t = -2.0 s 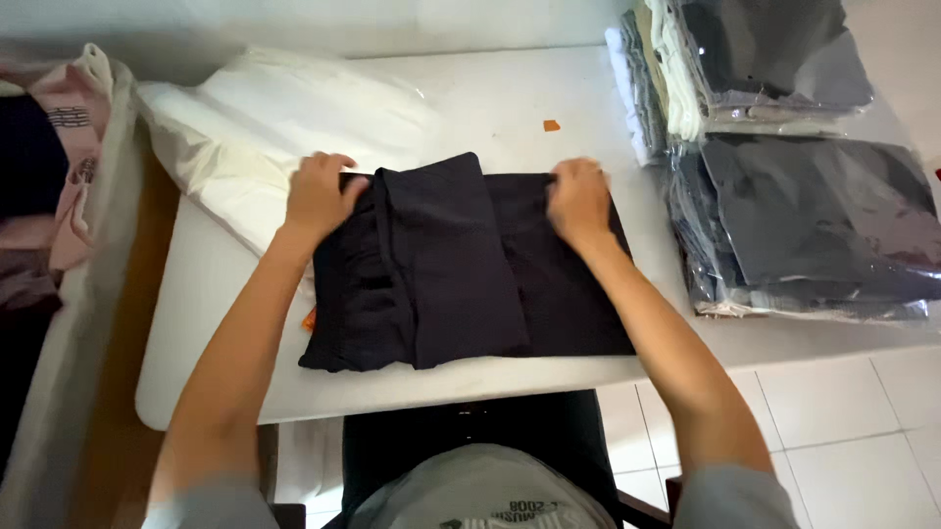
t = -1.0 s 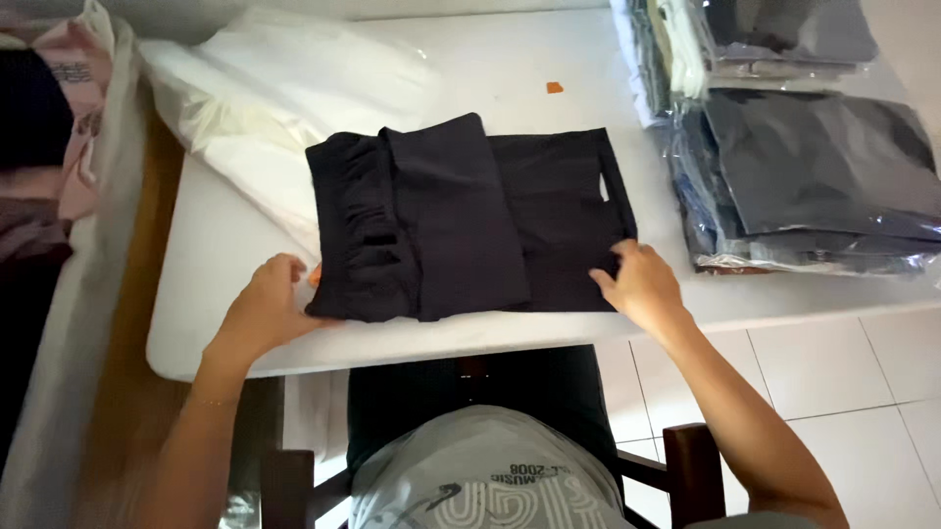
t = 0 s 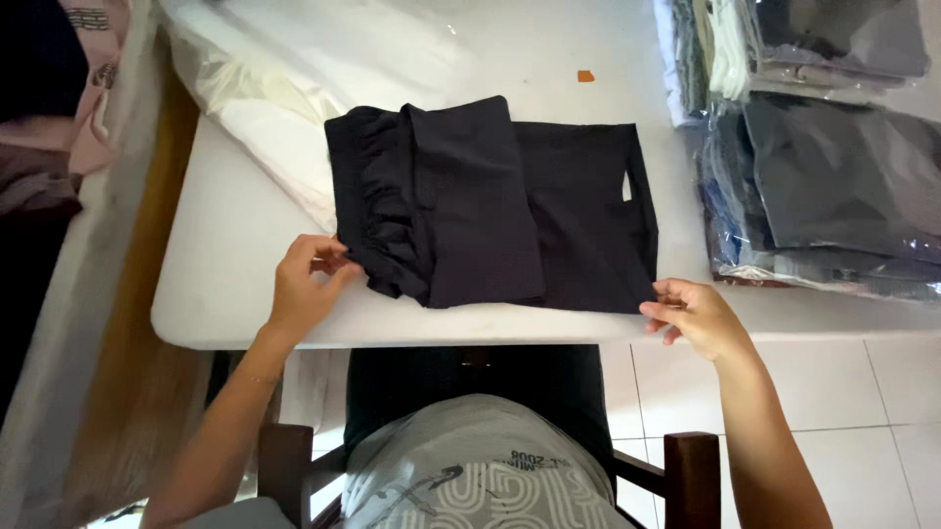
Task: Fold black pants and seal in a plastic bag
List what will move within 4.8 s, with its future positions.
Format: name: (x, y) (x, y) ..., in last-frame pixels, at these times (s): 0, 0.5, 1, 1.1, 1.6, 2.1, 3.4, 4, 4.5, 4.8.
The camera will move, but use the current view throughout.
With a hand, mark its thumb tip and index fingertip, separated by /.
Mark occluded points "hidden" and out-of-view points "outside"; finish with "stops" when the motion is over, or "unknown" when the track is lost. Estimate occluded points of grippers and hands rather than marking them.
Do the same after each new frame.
black pants: (493, 210) (487, 206) (490, 223) (490, 220) (494, 221) (499, 225) (487, 231) stops
left hand: (360, 267)/(339, 250) (302, 242)/(308, 253) (340, 287)/(317, 299) (342, 283)/(318, 281) (357, 275)/(353, 264) (355, 274)/(354, 268) (365, 145)/(360, 127) (355, 133)/(347, 111) (362, 143)/(345, 108) (356, 135)/(333, 113)
right hand: (646, 307)/(645, 293) (662, 300)/(667, 282) (645, 311)/(660, 291) (632, 303)/(648, 283) (429, 305)/(425, 297) (664, 310)/(670, 302) (585, 223)/(581, 209) (631, 135)/(637, 123) (622, 143)/(624, 126) (612, 140)/(626, 139)

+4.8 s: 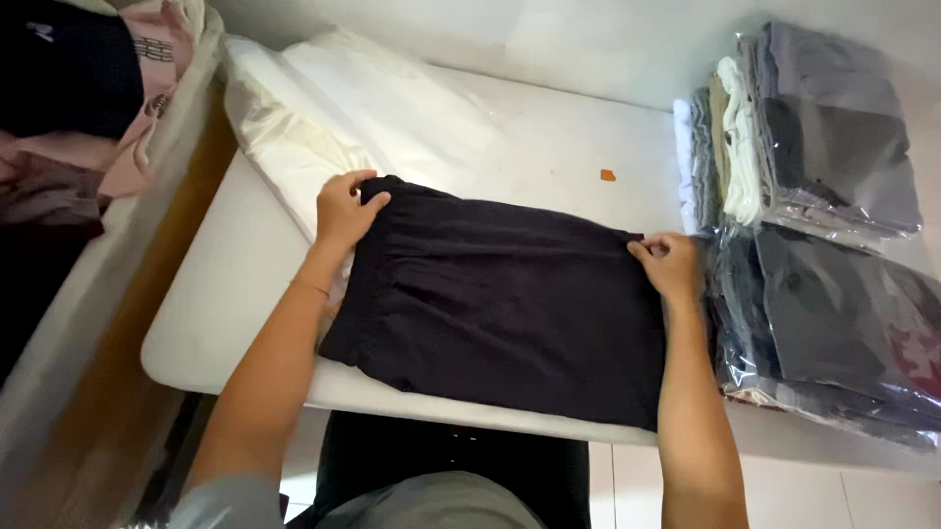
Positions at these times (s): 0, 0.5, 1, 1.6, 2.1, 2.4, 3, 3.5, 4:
left hand: (389, 198)/(371, 173) (393, 187)/(370, 178) (393, 191)/(368, 188) (379, 180)/(374, 186) (378, 186)/(371, 186) (372, 183)/(365, 183) (456, 244)/(446, 215) (413, 341)/(414, 297) (337, 361)/(344, 349)
right hand: (630, 240)/(641, 241) (637, 236)/(656, 218) (639, 231)/(656, 229) (652, 220)/(644, 227) (626, 241)/(634, 239) (641, 235)/(649, 236) (556, 255)/(568, 227) (620, 326)/(634, 299) (651, 428)/(649, 419)

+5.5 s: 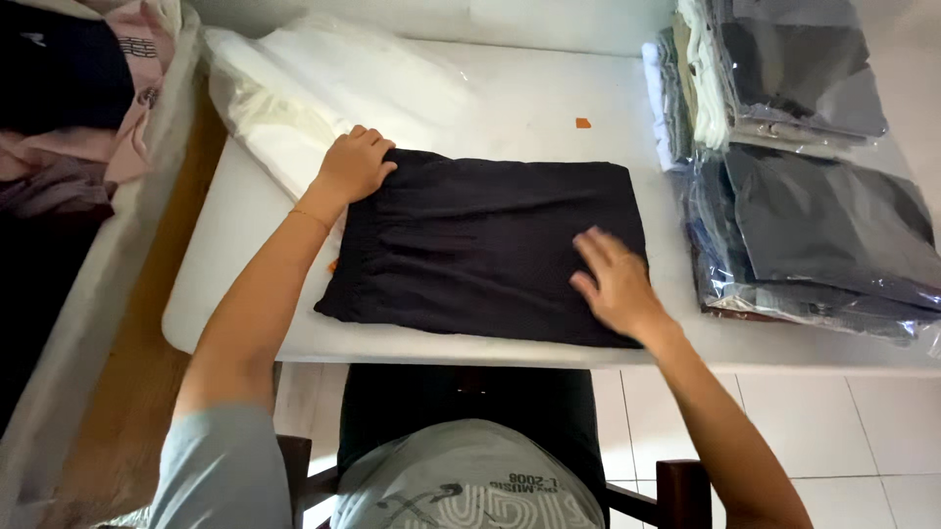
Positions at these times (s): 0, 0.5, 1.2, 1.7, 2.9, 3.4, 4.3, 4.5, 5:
black pants: (488, 247) (493, 242) (485, 243) (485, 243) (485, 243) (494, 244) (500, 236) (492, 198) (511, 146)
orange and white hang tag: (332, 266) (332, 266) (332, 266) (332, 266) (332, 266) hidden hidden (428, 277) (460, 207)
left hand: (395, 165)/(391, 150) (385, 134)/(371, 141) (420, 187)/(404, 161) (481, 226)/(477, 189) (486, 304)/(483, 299) (497, 168)/(492, 156) (497, 141)/(478, 139) (466, 67)/(460, 71) (407, 181)/(386, 194)
right hand: (571, 277)/(574, 243) (597, 210)/(611, 190) (559, 192)/(582, 176) (569, 245)/(586, 217) (584, 329)/(587, 310) (519, 323)/(504, 340) (523, 321)/(523, 318) (628, 235)/(621, 222) (623, 238)/(622, 227)

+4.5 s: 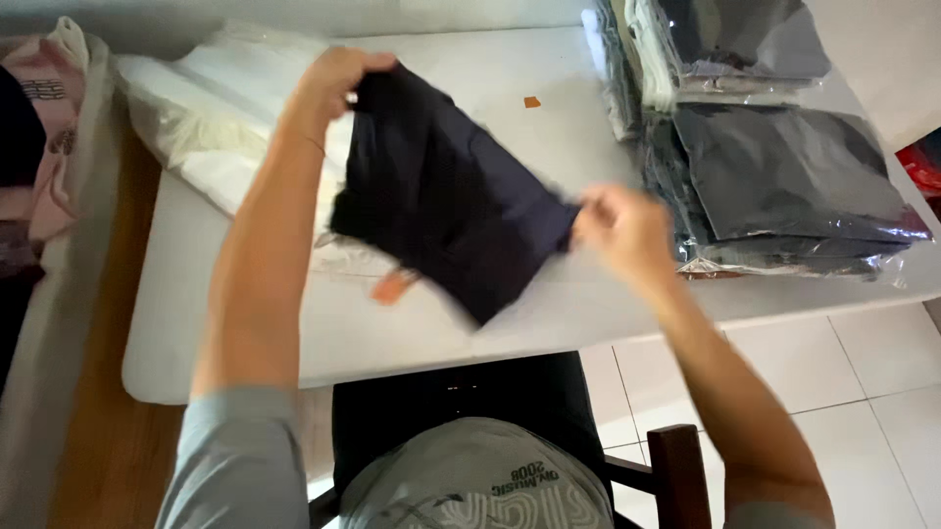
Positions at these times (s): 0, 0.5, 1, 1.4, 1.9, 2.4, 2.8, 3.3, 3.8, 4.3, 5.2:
black pants: (445, 194) (457, 137) (461, 217) (461, 221) stops
orange and white hang tag: (393, 285) (414, 210) (435, 136) stops
left hand: (398, 61)/(393, 65) (356, 189)/(338, 204) (354, 269)/(353, 282) (350, 292)/(344, 287) (353, 296)/(345, 294) (345, 291)/(339, 292) (322, 284)/(320, 285) (339, 286)/(330, 274) (455, 228)/(448, 196) (438, 200)/(420, 171) (466, 197)/(434, 157)
right hand: (586, 213)/(577, 200) (584, 215)/(581, 204) (575, 279)/(577, 269) (580, 279)/(591, 274) (577, 292)/(586, 287) (582, 288)/(587, 287) (590, 288)/(594, 287) (579, 293)/(590, 277) (458, 209)/(471, 169) (486, 193)/(518, 166) (442, 152)/(449, 141)

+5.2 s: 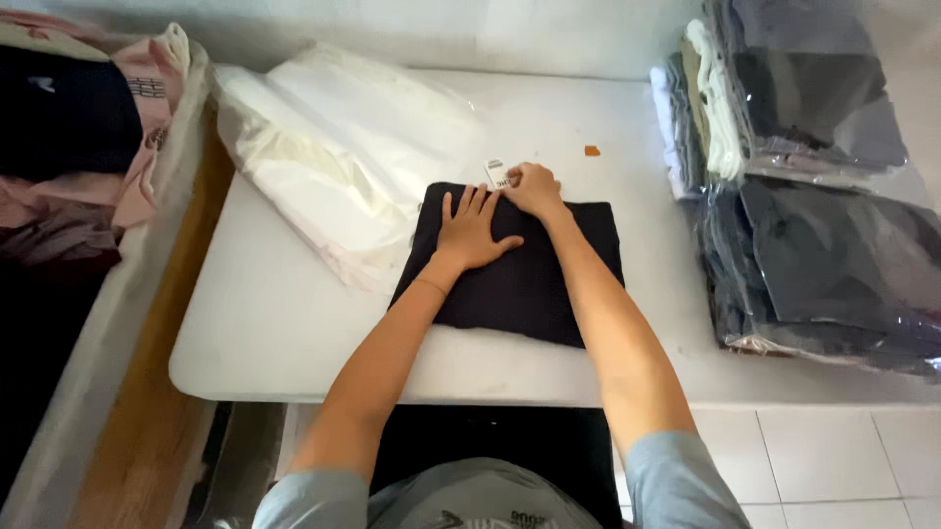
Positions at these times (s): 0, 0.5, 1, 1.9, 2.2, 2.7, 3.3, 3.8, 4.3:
left hand: (525, 240)/(497, 196) (527, 240)/(495, 197) (488, 211)/(489, 194) (496, 197)/(496, 202) (494, 201)/(495, 192) (505, 214)/(488, 195) (503, 213)/(490, 189) (518, 265)/(511, 233) (457, 251)/(455, 236)
right hand: (501, 189)/(508, 179) (517, 188)/(521, 189) (530, 185)/(521, 175) (516, 185)/(513, 179) (500, 194)/(501, 193) (518, 191)/(522, 173) (583, 220)/(605, 201) (534, 265)/(558, 229) (590, 272)/(616, 246)

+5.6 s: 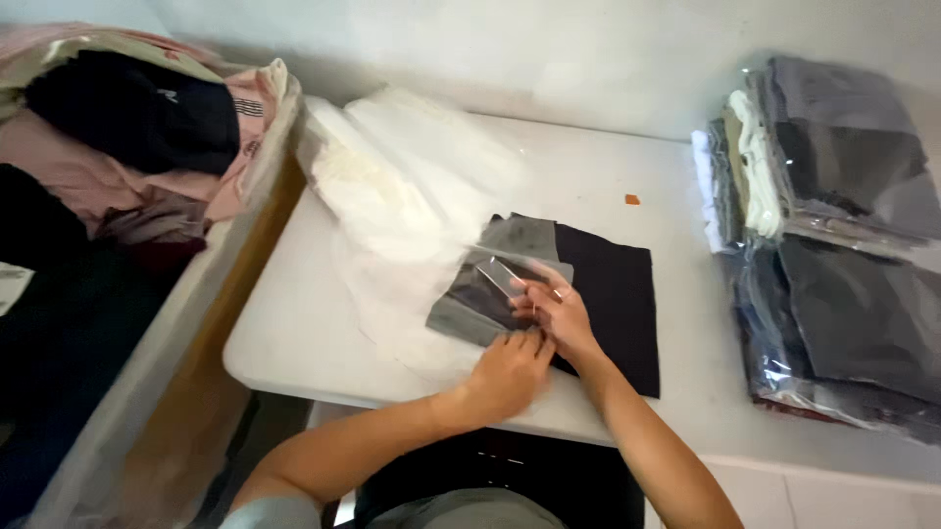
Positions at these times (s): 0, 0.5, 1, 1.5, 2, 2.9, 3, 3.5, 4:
clear plastic bag: (448, 294) (536, 309) (557, 310) (506, 263) (503, 286) (533, 263) (546, 257) (520, 255) (474, 228)
left hand: (547, 376)/(547, 342) (444, 237)/(441, 254) (459, 253)/(467, 255) (366, 212)/(369, 210) (412, 237)/(367, 220) (518, 258)/(523, 227) (530, 271)/(545, 236) (520, 263)/(542, 245) (474, 229)/(502, 205)
right hand: (532, 289)/(530, 262) (605, 291)/(616, 226) (654, 280)/(623, 253) (662, 247)/(590, 251) (572, 279)/(576, 264) (583, 266)/(629, 250) (564, 282)/(590, 280) (499, 283)/(513, 249) (578, 275)/(584, 266)

